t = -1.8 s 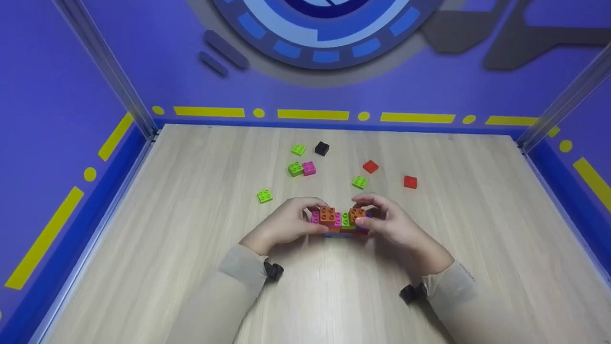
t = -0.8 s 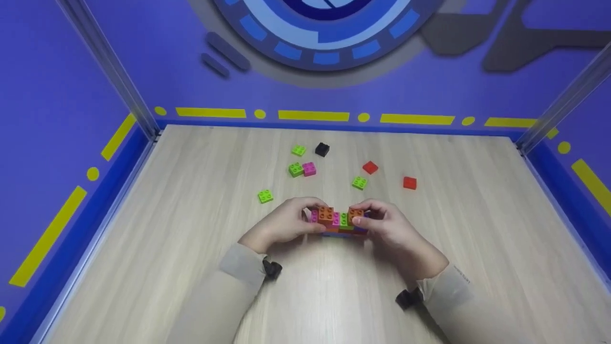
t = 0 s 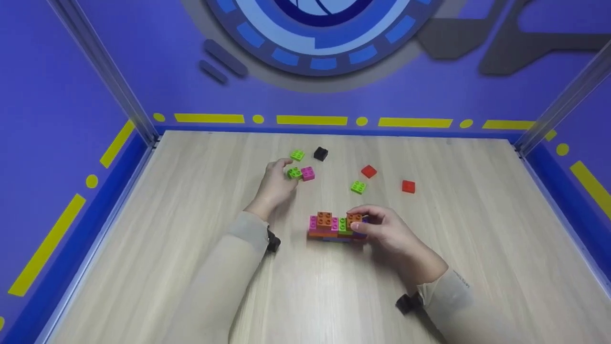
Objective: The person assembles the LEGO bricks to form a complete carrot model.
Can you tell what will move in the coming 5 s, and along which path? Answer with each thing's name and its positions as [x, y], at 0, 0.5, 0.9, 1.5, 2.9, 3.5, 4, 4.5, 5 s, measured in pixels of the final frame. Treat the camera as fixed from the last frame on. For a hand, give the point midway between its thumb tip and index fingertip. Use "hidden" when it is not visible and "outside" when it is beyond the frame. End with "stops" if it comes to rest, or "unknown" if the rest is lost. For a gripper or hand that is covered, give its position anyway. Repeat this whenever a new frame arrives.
lime green LEGO brick: [294, 174] [295, 173] [294, 174] [300, 184] [337, 205] [339, 215] [340, 219] stops
left hand: [298, 174] [296, 173] [297, 178] [303, 188] [339, 209] [342, 218] [343, 222] stops

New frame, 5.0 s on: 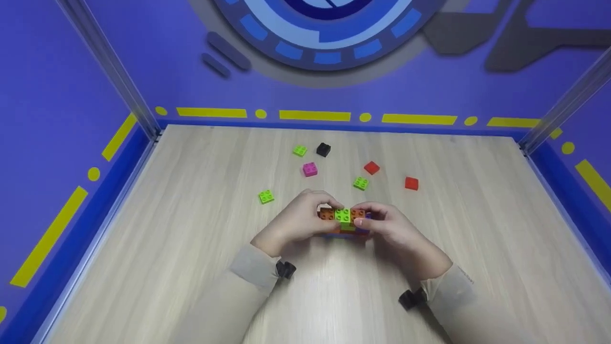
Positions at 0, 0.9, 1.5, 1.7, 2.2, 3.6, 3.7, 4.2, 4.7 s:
left hand: [345, 220] [346, 220] [346, 220] [346, 220] [343, 211] [313, 170] [312, 171] [314, 174] [316, 184]

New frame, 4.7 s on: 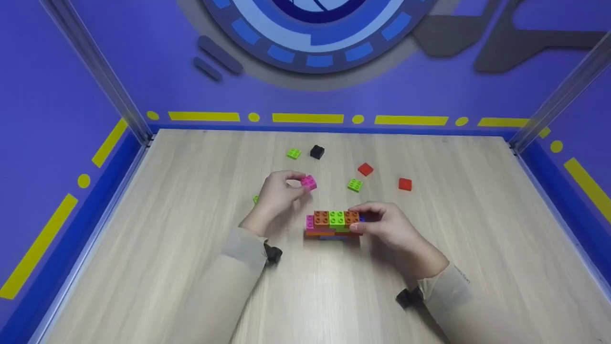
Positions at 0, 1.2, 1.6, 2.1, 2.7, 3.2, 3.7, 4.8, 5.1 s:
pink LEGO brick: [308, 183] [323, 204] [328, 212] stops
left hand: [310, 187] [326, 208] [332, 216] [331, 218] [333, 218] stops
right hand: [353, 223] [353, 223] [353, 222] [353, 223] [352, 223] [353, 223] [352, 223] [350, 153] [339, 140]

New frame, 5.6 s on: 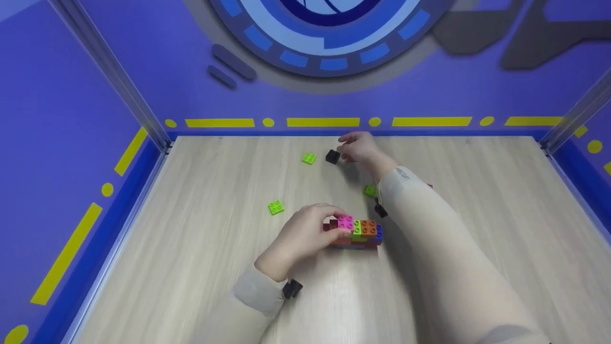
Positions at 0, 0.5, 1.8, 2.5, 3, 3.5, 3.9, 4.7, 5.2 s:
black LEGO brick: [332, 157] [333, 157] [358, 176] [375, 204] [369, 217] [363, 224] stops
right hand: [341, 150] [338, 161] [364, 181] [382, 207] [377, 218] [370, 225] stops

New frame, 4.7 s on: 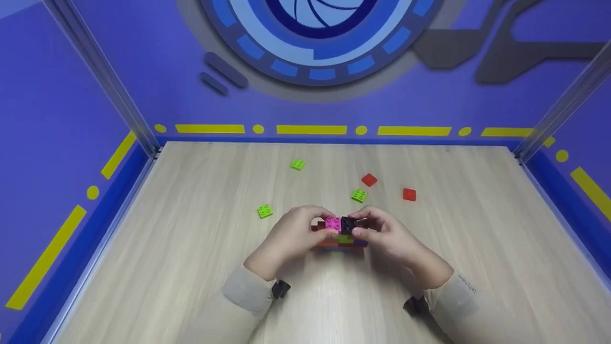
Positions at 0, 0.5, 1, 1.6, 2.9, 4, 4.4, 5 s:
lime green LEGO plate: [264, 210] [264, 210] [264, 210] [264, 210] [278, 203] [310, 209] [318, 216] [322, 221]
left hand: [340, 229] [340, 229] [334, 220] [272, 197] [286, 208] [319, 214] [327, 221] [331, 226]

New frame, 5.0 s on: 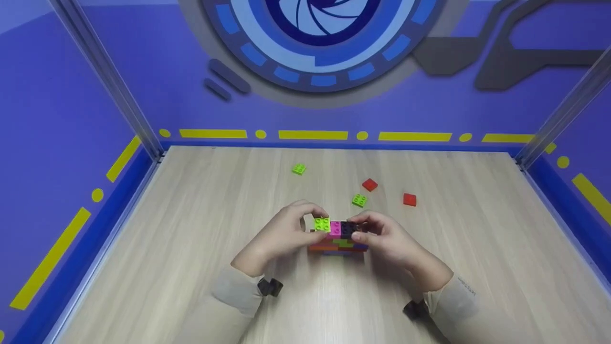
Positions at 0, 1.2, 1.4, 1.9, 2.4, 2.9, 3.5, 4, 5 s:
red LEGO tile: [410, 200] [410, 200] [410, 200] [410, 200] [410, 200] [410, 200] [409, 199] [407, 202] [377, 206]
right hand: [353, 232] [353, 232] [353, 232] [353, 232] [354, 231] [377, 208] [412, 200] [413, 207] [382, 210]

